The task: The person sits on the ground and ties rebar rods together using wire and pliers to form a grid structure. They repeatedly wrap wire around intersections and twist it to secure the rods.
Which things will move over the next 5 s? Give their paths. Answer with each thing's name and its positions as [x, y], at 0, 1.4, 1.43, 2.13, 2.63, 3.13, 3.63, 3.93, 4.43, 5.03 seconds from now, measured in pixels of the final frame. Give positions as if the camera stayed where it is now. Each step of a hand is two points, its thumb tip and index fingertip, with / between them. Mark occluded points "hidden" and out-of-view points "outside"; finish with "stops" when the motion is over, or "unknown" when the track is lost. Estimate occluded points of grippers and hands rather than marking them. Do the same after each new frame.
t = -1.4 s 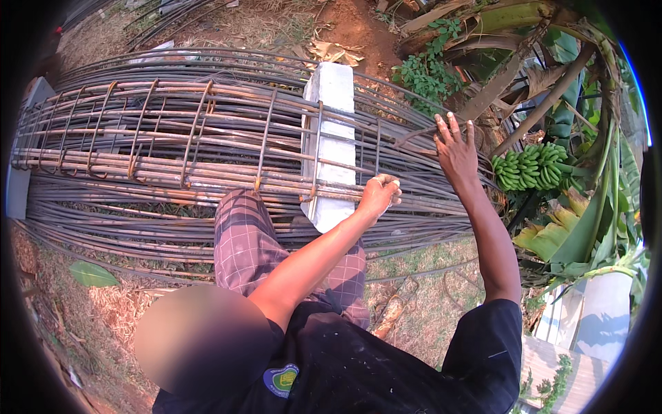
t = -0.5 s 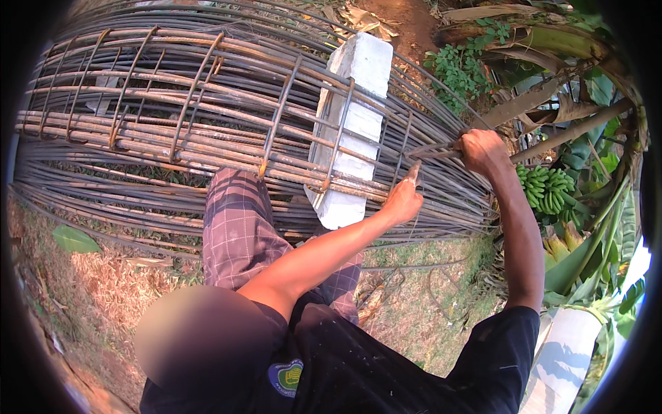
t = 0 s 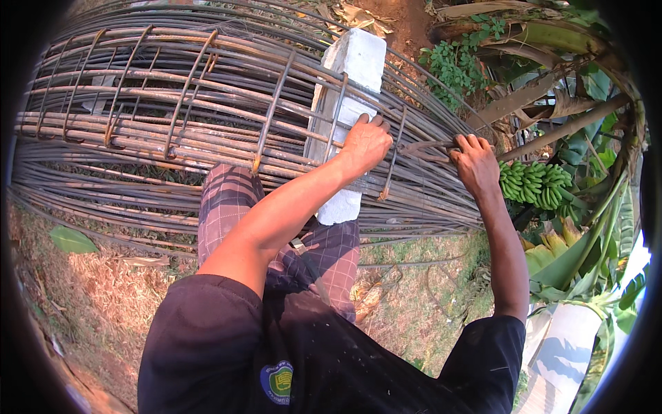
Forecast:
rusty long-handled pliers: [432, 150] [450, 189] [451, 187] [457, 162] [449, 106] [464, 148] [462, 140] [462, 151] [385, 237] [321, 274]
left hand: [379, 143]/[378, 142] [429, 182]/[453, 154] [440, 182]/[461, 156] [449, 162]/[458, 149] [447, 126]/[445, 116] [456, 151]/[462, 138] [453, 142]/[455, 133] [453, 159]/[452, 152] [383, 239]/[371, 215] [299, 240]/[295, 211]
right hand: [457, 157]/[456, 155] [444, 164]/[443, 180] [447, 163]/[443, 175] [455, 182]/[460, 164] [464, 101]/[460, 96] [466, 169]/[476, 144] [473, 139]/[473, 130] [473, 155]/[473, 150] [358, 260]/[362, 255] [295, 266]/[290, 249]

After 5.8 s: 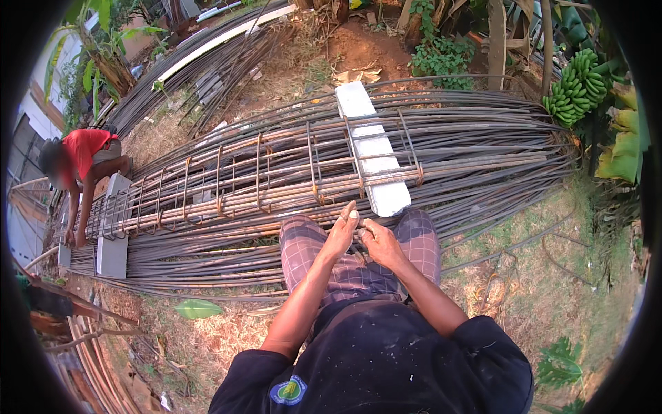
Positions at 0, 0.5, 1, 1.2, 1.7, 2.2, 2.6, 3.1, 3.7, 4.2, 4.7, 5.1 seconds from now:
rusty long-handled pliers: [359, 244] [354, 243] [354, 243] [354, 243] [354, 243] [354, 243] [348, 240] [367, 207] [368, 134] [366, 140] [379, 150] [375, 136]
left hand: [354, 213]/[353, 203] [345, 158]/[342, 151] [345, 149]/[344, 153] [351, 152]/[349, 151] [352, 172]/[342, 151] [358, 155]/[353, 154] [336, 171]/[333, 164] [325, 186]/[325, 180] [389, 156]/[386, 150] [397, 156]/[394, 153] [384, 148]/[398, 143] [370, 135]/[380, 130]
right hand: [363, 231]/[358, 222] [401, 171]/[398, 173] [373, 167]/[374, 168] [366, 164]/[364, 165] [353, 160]/[352, 155] [368, 150]/[374, 144] [352, 249]/[360, 229] [401, 226]/[396, 214] [406, 129]/[397, 119] [398, 131]/[394, 125] [396, 144]/[408, 144] [407, 124]/[387, 111]

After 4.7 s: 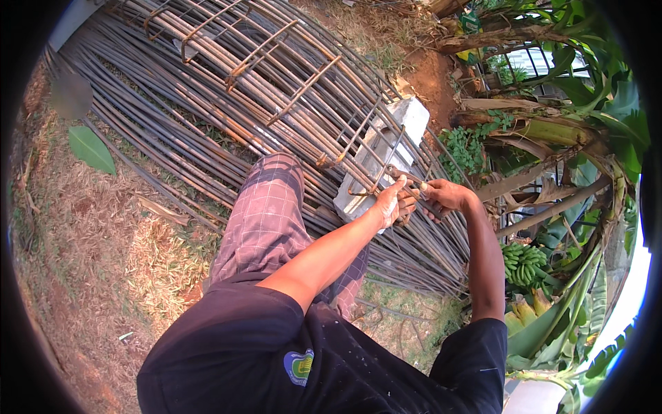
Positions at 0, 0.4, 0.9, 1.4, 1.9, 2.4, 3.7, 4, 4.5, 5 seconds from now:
rusty long-handled pliers: [414, 186] [419, 173] [427, 176] [431, 175] [432, 166] [434, 175] [402, 191] [399, 197] stops
left hand: [402, 179]/[408, 183] [401, 158]/[413, 165] [432, 185]/[438, 162] [431, 179]/[434, 171] [428, 187]/[432, 175] [438, 183]/[433, 177] [339, 190]/[340, 182] [369, 156]/[374, 159] [339, 136]/[341, 111] [311, 134]/[333, 118]
right hand: [419, 190]/[422, 197] [442, 189]/[441, 168] [438, 196]/[443, 193] [442, 187]/[448, 178] [447, 170]/[442, 149] [447, 179]/[450, 175] [403, 198]/[405, 191] [359, 206]/[353, 194] [372, 170]/[366, 163] [357, 173]/[351, 163]

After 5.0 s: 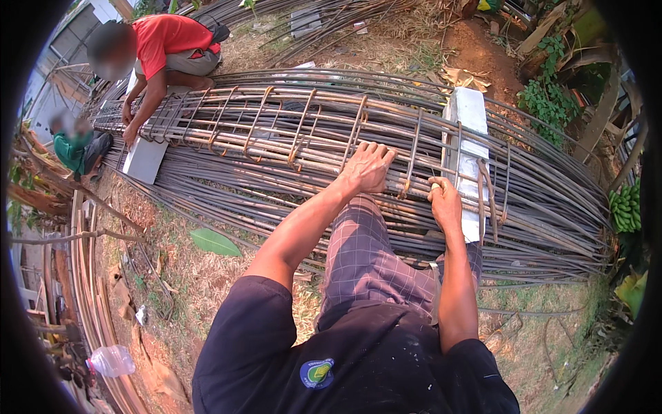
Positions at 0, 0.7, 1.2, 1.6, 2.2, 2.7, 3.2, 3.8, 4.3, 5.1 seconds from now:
left hand: [381, 173]/[392, 151] [381, 177]/[390, 151] [374, 163]/[372, 133] [262, 132]/[255, 120] [264, 130]/[257, 127] [254, 120]/[255, 133] [244, 121]/[246, 121] [310, 323]/[310, 317] [254, 209]/[254, 197] [391, 183]/[389, 167]
right hand: [437, 189]/[430, 181] [411, 164]/[414, 157] [415, 165]/[419, 158] [420, 169]/[419, 170] [422, 167]/[421, 169] [425, 170]/[425, 173] [419, 164]/[418, 168] [410, 160]/[407, 161] [405, 161]/[403, 163] [422, 168]/[423, 168]

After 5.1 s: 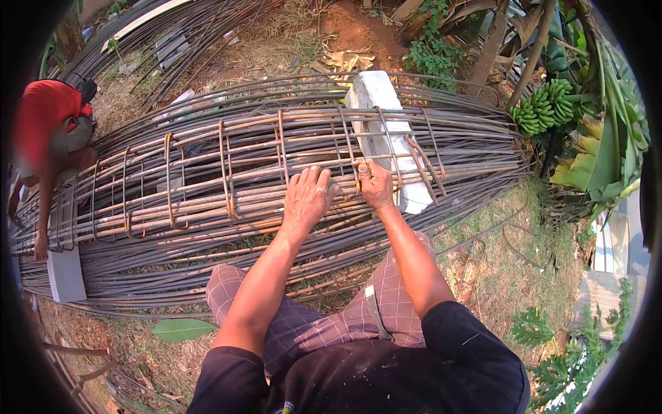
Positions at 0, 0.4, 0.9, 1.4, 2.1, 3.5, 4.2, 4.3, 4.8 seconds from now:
left hand: [336, 190]/[327, 176] [276, 150]/[279, 118] [255, 149]/[262, 112] [275, 145]/[279, 111] [341, 175]/[344, 164] [323, 133]/[315, 133] [335, 151]/[327, 155] [335, 145]/[327, 152] [331, 126]/[327, 127]
right hand: [361, 164]/[358, 163] [362, 154]/[359, 164] [359, 156]/[355, 163] [358, 155]/[353, 149] [392, 190]/[385, 183] [382, 144]/[381, 147] [347, 127]/[348, 128] [346, 133]/[349, 133] [345, 134]/[346, 135]

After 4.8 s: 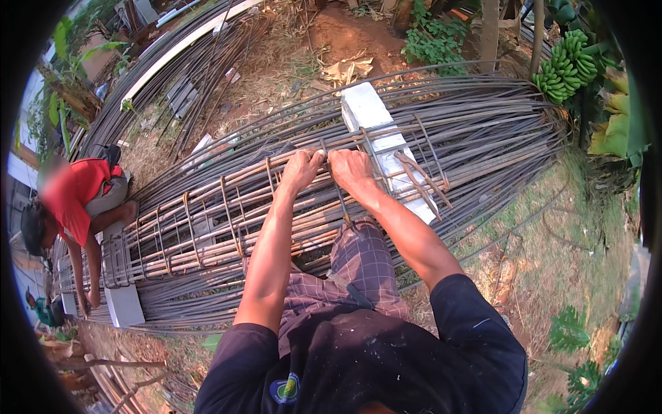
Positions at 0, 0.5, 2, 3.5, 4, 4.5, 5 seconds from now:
rusty long-handled pliers: [420, 180] [420, 180] [415, 171] [340, 149] [358, 154] [369, 146] [356, 130]
left hand: [320, 157]/[319, 156] [328, 167]/[330, 152] [340, 174]/[338, 168] [381, 171]/[376, 165] [373, 156]/[359, 133] [382, 136]/[367, 117] [374, 125]/[371, 119]
right hand: [335, 162]/[337, 161] [336, 161]/[341, 160] [430, 185]/[437, 170] [369, 128]/[369, 125] [375, 146]/[391, 146] [400, 146]/[397, 128] [377, 106]/[355, 101]

